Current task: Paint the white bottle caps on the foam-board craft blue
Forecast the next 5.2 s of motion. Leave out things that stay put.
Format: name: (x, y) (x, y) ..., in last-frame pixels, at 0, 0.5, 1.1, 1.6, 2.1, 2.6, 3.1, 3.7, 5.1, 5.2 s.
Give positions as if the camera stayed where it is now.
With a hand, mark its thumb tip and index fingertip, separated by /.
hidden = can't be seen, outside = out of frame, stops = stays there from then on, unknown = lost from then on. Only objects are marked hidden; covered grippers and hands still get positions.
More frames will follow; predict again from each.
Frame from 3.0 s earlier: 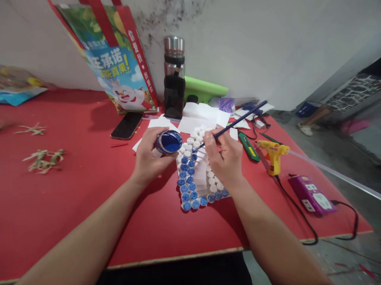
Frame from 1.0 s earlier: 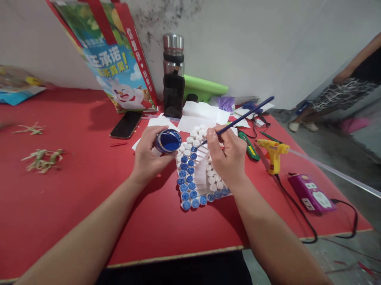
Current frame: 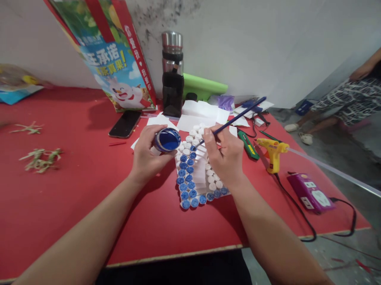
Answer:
long blue paintbrush: (230, 123) (230, 123) (230, 123) (234, 121) (233, 121) (233, 121) (235, 135) (223, 133) (223, 128) (221, 129)
right hand: (206, 130)/(205, 141) (207, 132)/(204, 141) (206, 132)/(203, 142) (210, 130)/(209, 140) (209, 129)/(207, 141) (210, 130)/(209, 142) (203, 136)/(196, 138) (194, 139)/(190, 144) (199, 136)/(195, 145) (200, 136)/(196, 145)

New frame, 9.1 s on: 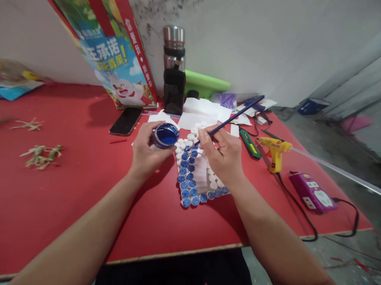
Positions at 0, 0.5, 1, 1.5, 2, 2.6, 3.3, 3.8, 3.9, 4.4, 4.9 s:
long blue paintbrush: (225, 123) (222, 123) (221, 124) (224, 124) (220, 122) (216, 126) (215, 130) (218, 128) (219, 127) (232, 124) (225, 124)
right hand: (200, 131)/(199, 143) (200, 132)/(201, 144) (199, 133)/(199, 145) (200, 133)/(199, 143) (198, 135)/(196, 141) (195, 137)/(195, 143) (194, 139)/(195, 148) (195, 137)/(195, 143) (197, 137)/(196, 143) (200, 134)/(198, 142) (199, 134)/(196, 142)

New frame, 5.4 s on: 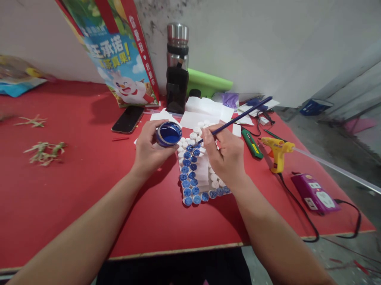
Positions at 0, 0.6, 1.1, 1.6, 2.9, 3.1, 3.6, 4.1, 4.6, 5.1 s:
long blue paintbrush: (232, 122) (235, 121) (238, 129) (232, 129) (232, 124) (230, 124) (228, 124) (227, 125) (231, 122) (229, 122)

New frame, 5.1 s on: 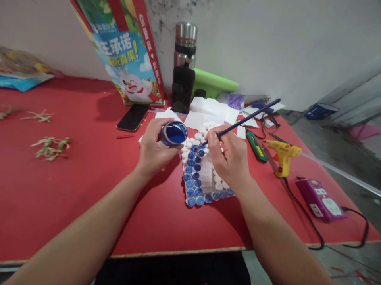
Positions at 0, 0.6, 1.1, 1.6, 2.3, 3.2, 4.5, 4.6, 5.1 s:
small jar of blue paint: (174, 134) (174, 133) (172, 131) (174, 131) (180, 136) (182, 141) (177, 137) stops
long blue paintbrush: (238, 123) (242, 124) (254, 122) (251, 122) (251, 123) (247, 131) (277, 120) (263, 118) (243, 124)
foam-board craft with blue and white bottle caps: (206, 166) (206, 166) (206, 166) (209, 165) (215, 172) (212, 172) stops
left hand: (181, 143)/(176, 124) (181, 144)/(175, 123) (182, 142)/(172, 122) (185, 142)/(175, 122) (192, 150)/(182, 128) (191, 151)/(187, 131) (186, 148)/(180, 127) stops
right hand: (211, 133)/(206, 142) (214, 131)/(208, 141) (253, 108)/(242, 122) (250, 113)/(243, 121) (248, 114)/(240, 121) (208, 135)/(205, 140) (235, 126)/(224, 135) (228, 126)/(220, 139) (213, 132)/(209, 141)

